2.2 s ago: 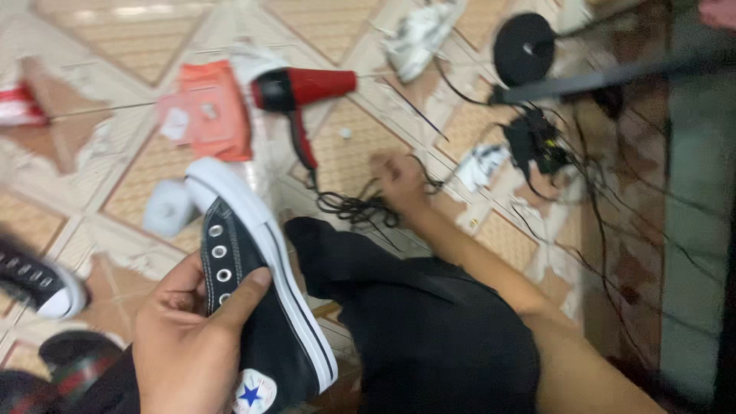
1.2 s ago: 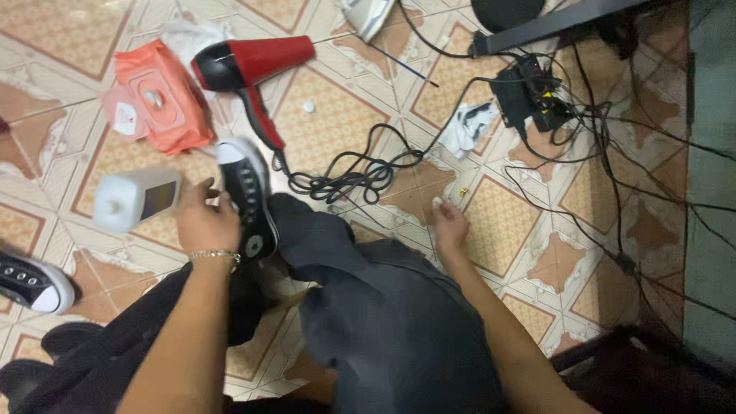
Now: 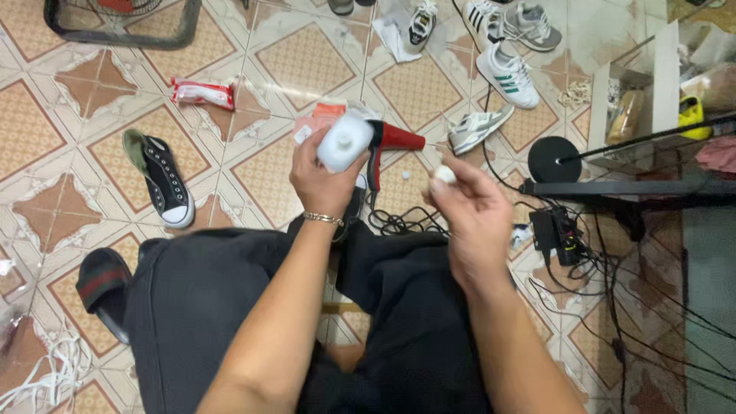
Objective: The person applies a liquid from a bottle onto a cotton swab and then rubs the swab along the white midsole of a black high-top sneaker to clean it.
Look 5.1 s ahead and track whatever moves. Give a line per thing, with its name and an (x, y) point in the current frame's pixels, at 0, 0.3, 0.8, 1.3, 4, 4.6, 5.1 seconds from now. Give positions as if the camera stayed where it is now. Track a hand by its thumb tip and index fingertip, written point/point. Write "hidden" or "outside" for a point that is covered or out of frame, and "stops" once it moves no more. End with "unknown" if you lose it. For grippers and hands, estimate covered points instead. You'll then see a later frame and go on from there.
black high-top sneaker: (352, 207) hidden hidden hidden hidden (392, 334) outside
translucent plastic bottle: (344, 143) (365, 179) (317, 184) (299, 161) hidden (276, 195) (276, 195)
small white cotton swab: (444, 175) (423, 182) (403, 194) (406, 185) (406, 186) (511, 209) (427, 281)
left hand: (364, 158)/(327, 133) (384, 187)/(356, 165) (367, 189)/(365, 173) (366, 179)/(378, 167) (348, 207)/(332, 209) (366, 385)/(373, 363) outside
right hand: (434, 186)/(448, 162) (408, 193)/(428, 164) (382, 202)/(404, 172) (388, 191)/(407, 162) (401, 198)/(412, 177) (499, 212)/(515, 189) (415, 290)/(429, 263)

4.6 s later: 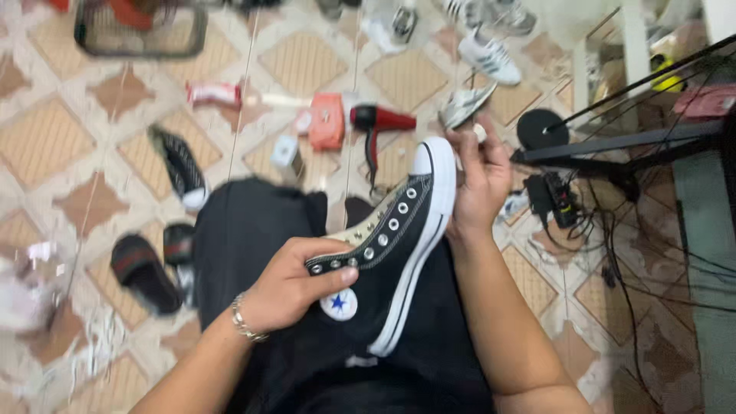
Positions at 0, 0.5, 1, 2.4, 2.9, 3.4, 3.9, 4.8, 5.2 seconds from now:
black high-top sneaker: (385, 247) (349, 357) (359, 392) outside outside outside outside outside outside
small white cotton swab: (478, 133) (412, 202) (432, 343) outside outside outside outside outside outside
left hand: (362, 278)/(368, 263) (365, 349)/(370, 305) (360, 381)/(369, 338) outside outside outside outside outside outside
right hand: (467, 136)/(480, 117) (402, 209)/(413, 188) (438, 346)/(442, 321) outside/(416, 411) outside outside/(483, 391) outside outside outside

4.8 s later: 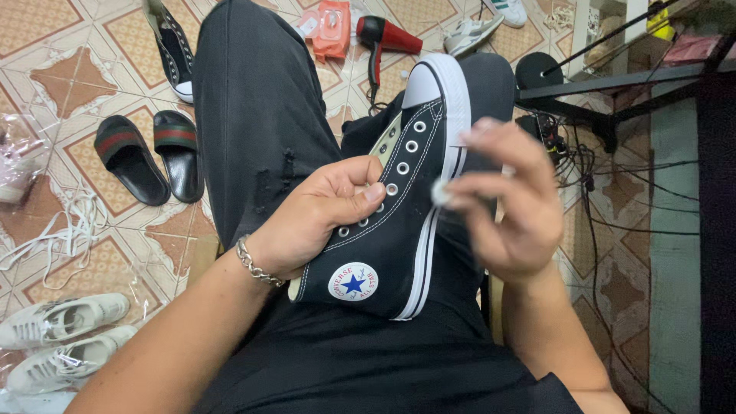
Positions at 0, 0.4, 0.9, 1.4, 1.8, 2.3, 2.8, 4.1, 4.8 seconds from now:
small white cotton swab: (440, 192) (426, 211) (439, 196) (502, 178) (461, 175) (448, 183) (411, 224) (442, 180) (432, 180)
left hand: (385, 191)/(367, 198) (381, 186)/(366, 193) (378, 184)/(357, 196) (383, 186)/(378, 195) (384, 188)/(375, 211) (389, 192)/(399, 214) (387, 196)/(395, 213) (387, 197)/(383, 219) (382, 194)/(408, 197)
right hand: (448, 195)/(450, 184) (436, 216)/(433, 206) (450, 197)/(447, 186) (507, 178)/(496, 175) (475, 182)/(472, 170) (465, 182)/(458, 178) (419, 224)/(414, 220) (456, 179)/(452, 171) (448, 181)/(442, 171)

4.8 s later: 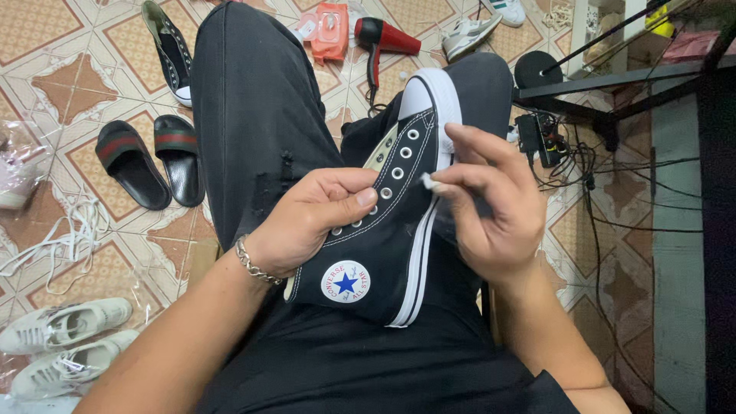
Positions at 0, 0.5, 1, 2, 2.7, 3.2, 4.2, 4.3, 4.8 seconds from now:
black high-top sneaker: (384, 212) (379, 215) (381, 217) (380, 215) (377, 214) (371, 217) (381, 225) stops
small white cotton swab: (429, 182) (401, 222) (427, 180) (431, 180) (457, 196) (454, 198) (401, 250) (392, 287) (400, 263)
left hand: (379, 197)/(406, 200) (375, 195)/(377, 207) (379, 200)/(407, 202) (377, 199)/(407, 197) (371, 194)/(394, 196) (339, 289)/(379, 197) (383, 230)/(384, 226) (385, 230)/(386, 227) (388, 231)/(397, 214)
right hand: (445, 183)/(438, 173) (408, 222)/(403, 218) (442, 179)/(437, 171) (446, 177)/(441, 171) (451, 190)/(454, 203) (462, 199)/(448, 195) (406, 249)/(398, 253) (402, 281)/(398, 285) (410, 256)/(402, 261)

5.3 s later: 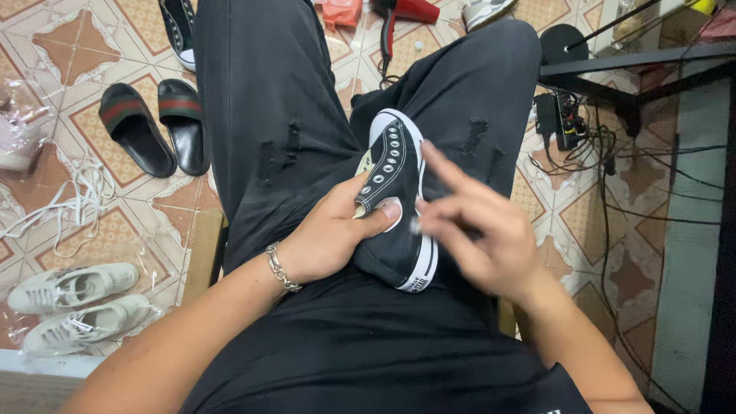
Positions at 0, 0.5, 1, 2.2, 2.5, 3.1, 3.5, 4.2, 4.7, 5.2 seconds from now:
small white cotton swab: (415, 225) (404, 261) (414, 226) (398, 271) (440, 205) (411, 245) (413, 248) (411, 248) (396, 276) (402, 265)
left hand: (401, 206)/(412, 195) (399, 205)/(400, 201) (399, 211)/(408, 200) (397, 219)/(395, 210) (400, 225)/(399, 204) (396, 223)/(403, 190) (397, 225)/(402, 169) (398, 219)/(402, 166) stops
right hand: (422, 223)/(418, 226) (412, 258)/(410, 263) (419, 226)/(415, 231) (406, 271)/(403, 273) (450, 205)/(445, 203) (420, 243)/(417, 245) (423, 243)/(418, 254) (421, 240)/(411, 247) (401, 279)/(404, 278) (410, 264)/(410, 267)

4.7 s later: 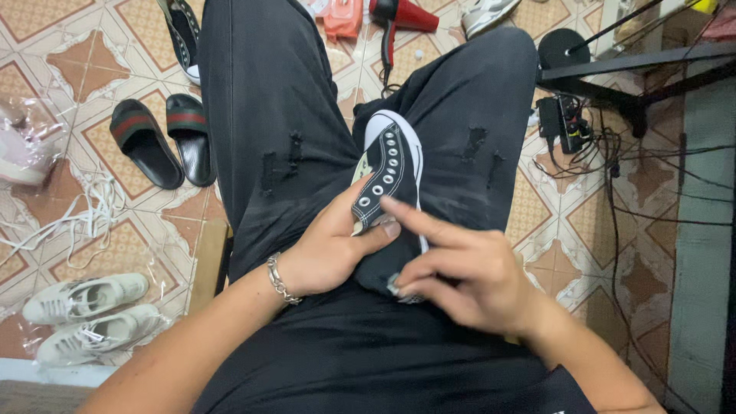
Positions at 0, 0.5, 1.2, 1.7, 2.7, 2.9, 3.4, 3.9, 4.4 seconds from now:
small white cotton swab: (396, 284) (401, 273) (412, 243) (405, 265) (411, 247) (415, 235) (412, 246) (398, 276) (412, 249)
right hand: (401, 286)/(403, 286) (409, 272)/(409, 275) (418, 238)/(416, 243) (414, 256)/(407, 268) (416, 242)/(410, 246) (422, 231)/(420, 234) (420, 238)/(413, 246) (405, 275)/(407, 279) (415, 247)/(414, 245)

